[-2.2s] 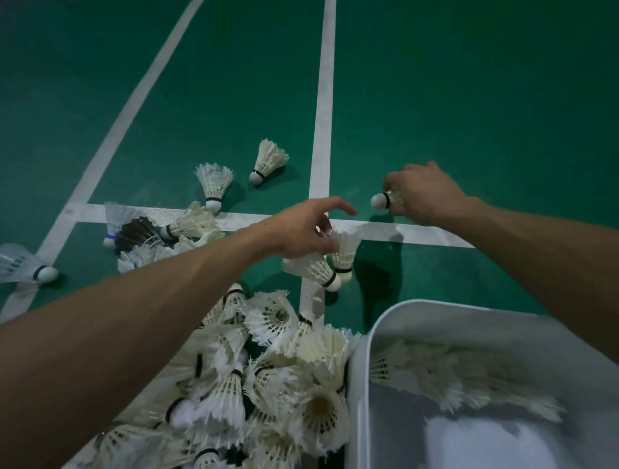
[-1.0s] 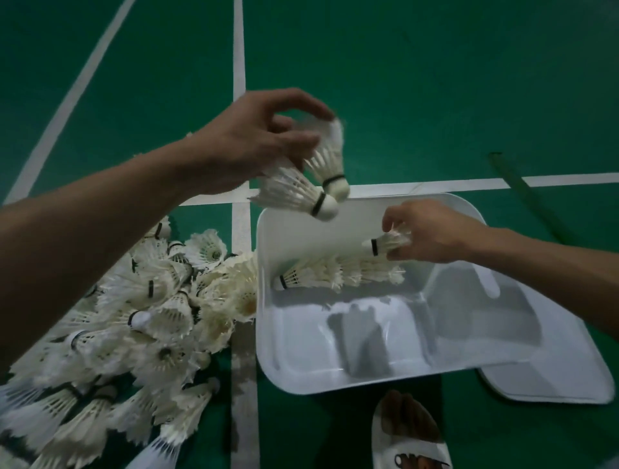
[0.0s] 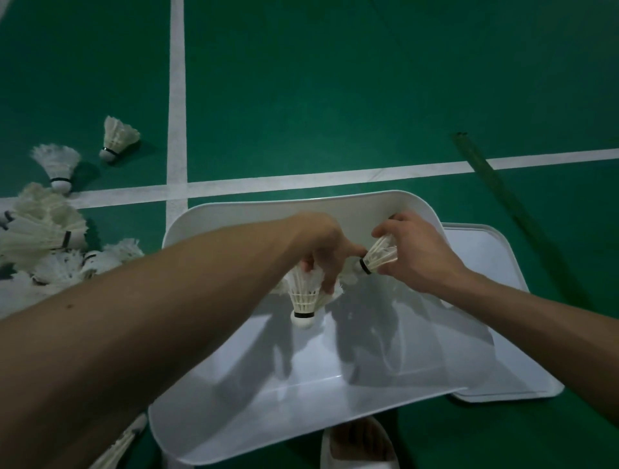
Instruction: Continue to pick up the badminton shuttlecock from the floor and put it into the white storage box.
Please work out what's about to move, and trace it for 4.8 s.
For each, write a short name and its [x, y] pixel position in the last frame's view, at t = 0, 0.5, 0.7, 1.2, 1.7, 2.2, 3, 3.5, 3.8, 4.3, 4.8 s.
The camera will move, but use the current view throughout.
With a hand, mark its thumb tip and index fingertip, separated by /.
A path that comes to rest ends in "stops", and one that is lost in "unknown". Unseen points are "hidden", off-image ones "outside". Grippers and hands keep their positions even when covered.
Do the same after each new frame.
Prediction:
white feather shuttlecock: [378, 255] [371, 254] [363, 259] [359, 258] [359, 260] hidden hidden [351, 269] stops
white feather shuttlecock: [327, 293] [303, 296] [304, 297] [305, 297] [305, 297] [307, 293] [327, 307] [241, 337] [237, 338] [233, 348] [233, 348]
white feather shuttlecock: [304, 293] [277, 295] [277, 296] [275, 296] [275, 298] [276, 295] [260, 262] [245, 255] [246, 257] [253, 294] [330, 304]
left hand: [328, 294]/[362, 253] [302, 293]/[336, 263] [301, 294]/[337, 264] [303, 294]/[350, 252] [305, 291]/[343, 246] [317, 287]/[336, 242] [265, 262]/[276, 250] [243, 263]/[257, 236] [243, 266]/[256, 240] [260, 298]/[264, 257] [271, 311]/[268, 281]
right hand: [373, 269]/[371, 230] [370, 262]/[370, 224] [358, 269]/[363, 236] [363, 268]/[358, 240] [360, 271]/[363, 245] [323, 302]/[333, 247] [339, 323]/[331, 283] [249, 352]/[253, 309] [245, 359]/[251, 308] [275, 318]/[291, 255] [315, 323]/[309, 266]

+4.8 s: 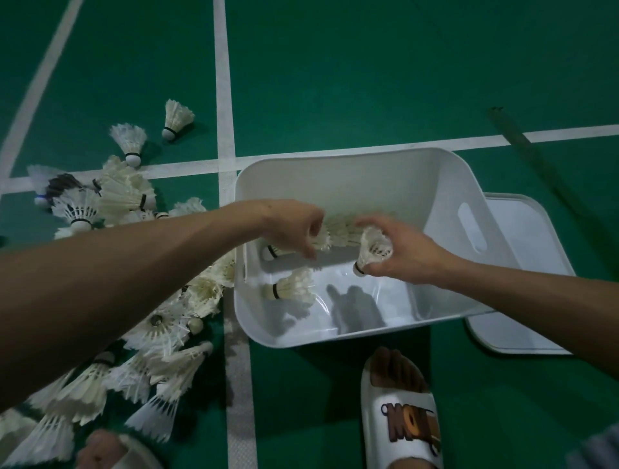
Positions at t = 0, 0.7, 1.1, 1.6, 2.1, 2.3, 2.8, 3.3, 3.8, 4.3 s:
white feather shuttlecock: [373, 250] [318, 287] [310, 287] stops
bright white feather shuttlecock: [130, 143] [130, 143] [130, 143] [130, 143] [130, 143] [130, 143] [130, 143] [133, 148] [140, 166] [136, 148]
left hand: [321, 256]/[316, 232] [296, 282]/[290, 271] [295, 293]/[292, 279] [322, 246]/[323, 232] [198, 177]/[195, 161] [182, 190]/[180, 169] [139, 151]/[123, 122] [132, 174]/[141, 121] [122, 170]/[132, 152] [105, 150]/[126, 117]
right hand: [359, 268]/[353, 219] [318, 300]/[318, 270] [311, 303]/[311, 270] [340, 256]/[342, 231] [240, 121]/[246, 102] [199, 156]/[206, 133] [180, 165]/[182, 144] [175, 139]/[159, 96] [196, 138]/[183, 114] [193, 130]/[182, 108]

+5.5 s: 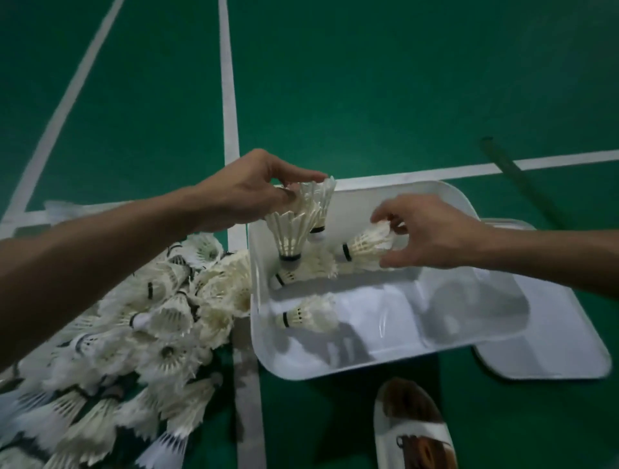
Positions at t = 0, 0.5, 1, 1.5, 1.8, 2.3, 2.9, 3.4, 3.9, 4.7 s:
cream feather shuttlecock: [368, 244] [353, 300] [331, 312] [333, 305] stops
bright white feather shuttlecock: [320, 203] [322, 238] [328, 239] [334, 271] [353, 292] [378, 279] [348, 304] stops
cream feather shuttlecock: [291, 233] [299, 264] [304, 264] [298, 287] [319, 298] [304, 301] [304, 309] [367, 288] [404, 276] [367, 303]
left hand: [301, 200]/[330, 174] [308, 228]/[336, 213] [315, 229]/[343, 216] [326, 257]/[351, 257] [347, 276]/[378, 269] [321, 275]/[340, 278] [319, 284]/[343, 288] [365, 255]/[361, 241] [318, 337]/[380, 295] [305, 314]/[358, 290]
right hand: [376, 259]/[369, 218] [356, 314]/[352, 278] [343, 331]/[340, 300] [371, 298]/[362, 254] [356, 297]/[343, 252] [383, 291]/[375, 262] [356, 317]/[350, 278] [364, 309]/[353, 246] [392, 291]/[389, 255] [378, 318]/[366, 284]

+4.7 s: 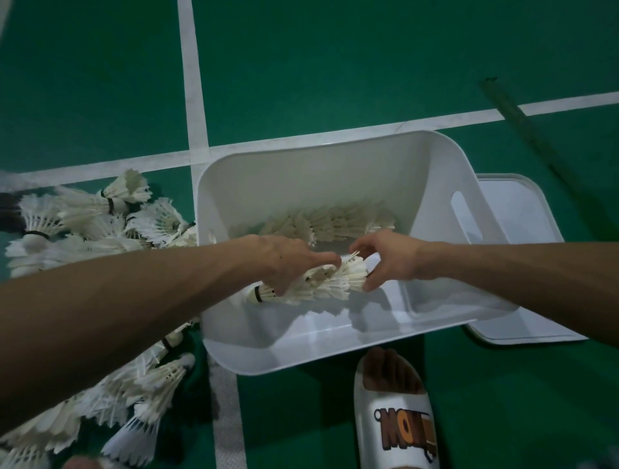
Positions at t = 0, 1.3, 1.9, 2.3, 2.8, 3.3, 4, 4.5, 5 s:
white feather shuttlecock: hidden hidden [100, 184] [103, 191] [101, 133] [233, 25] [403, 243] [384, 264] [362, 268]
white feather shuttlecock: hidden hidden [84, 205] [80, 188] [74, 162] [147, 41] [315, 305] [331, 291] [326, 284]
bright white feather shuttlecock: hidden hidden [33, 219] [53, 238] [46, 207] [97, 117] [253, 284] [275, 280] [267, 273]
left hand: [282, 287]/[340, 260] [267, 146]/[265, 132] [63, 173]/[58, 160] [98, 210]/[102, 183] [79, 174]/[86, 148] [155, 69]/[168, 19] [313, 308]/[367, 260] [327, 293]/[365, 255] [319, 291]/[361, 247]
right hand: [361, 289]/[350, 252] [294, 170]/[301, 138] [111, 160]/[124, 131] [103, 206]/[97, 175] [129, 152]/[108, 123] [259, 81]/[249, 17] [414, 256]/[399, 229] [385, 282]/[374, 244] [366, 290]/[354, 253]

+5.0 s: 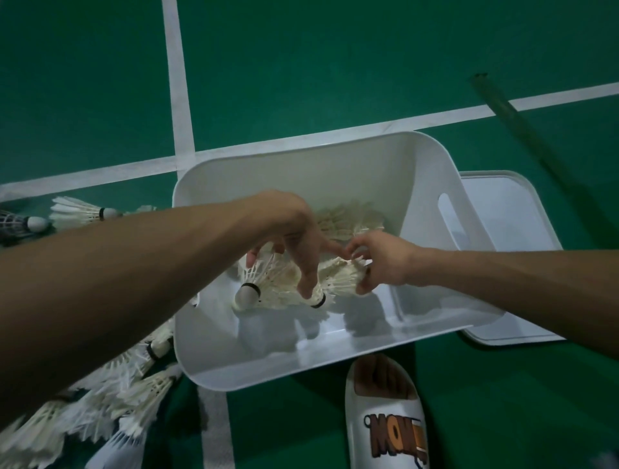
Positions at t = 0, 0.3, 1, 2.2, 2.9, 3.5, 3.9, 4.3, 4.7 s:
white feather shuttlecock: [313, 290] [317, 270] [370, 235] [383, 252] [367, 261] [369, 276] stops
bright white feather shuttlecock: [253, 280] [255, 273] [307, 279] [284, 288] [277, 284] [330, 256] [379, 230] [390, 231] [390, 233]
left hand: [306, 298]/[350, 251] [308, 280]/[348, 232] [319, 274]/[364, 213] [302, 287]/[371, 260] [295, 281]/[352, 249] [341, 260]/[366, 240] [376, 247]/[381, 204] [317, 313]/[383, 258] [311, 298]/[388, 255]
right hand: [357, 295]/[344, 257] [361, 284]/[348, 240] [357, 262]/[338, 203] [374, 273]/[387, 231] [369, 275]/[367, 247] [374, 277]/[363, 226] [371, 263]/[364, 199] [386, 247]/[366, 204] [387, 249]/[361, 202]

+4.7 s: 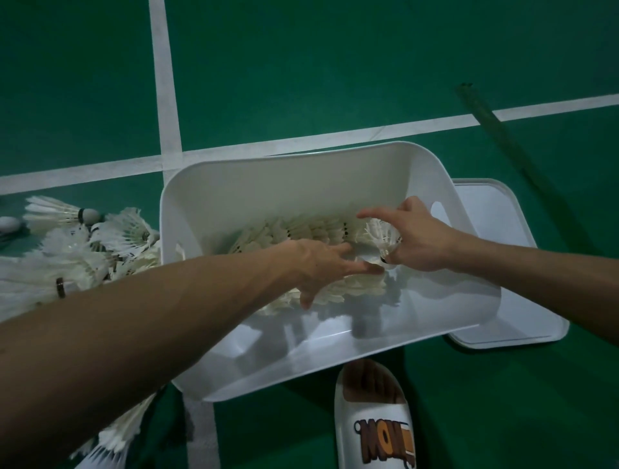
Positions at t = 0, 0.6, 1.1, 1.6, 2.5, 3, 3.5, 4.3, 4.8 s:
bright white feather shuttlecock: [383, 240] [384, 240] [386, 235] [384, 239] [376, 265] [377, 273] [373, 265] [386, 267] [378, 280]
left hand: [304, 304]/[381, 261] [308, 304]/[362, 264] [304, 303]/[379, 266] [303, 299]/[378, 262] [312, 302]/[378, 267] [250, 313]/[332, 283] [268, 277]/[331, 275] [277, 294]/[328, 251] [244, 168]/[250, 123]
right hand: [380, 255]/[355, 207] [379, 252]/[370, 215] [378, 245]/[373, 208] [376, 253]/[377, 219] [379, 282]/[371, 243] [377, 291]/[371, 257] [375, 282]/[367, 250] [386, 282]/[379, 238] [271, 157]/[270, 117]

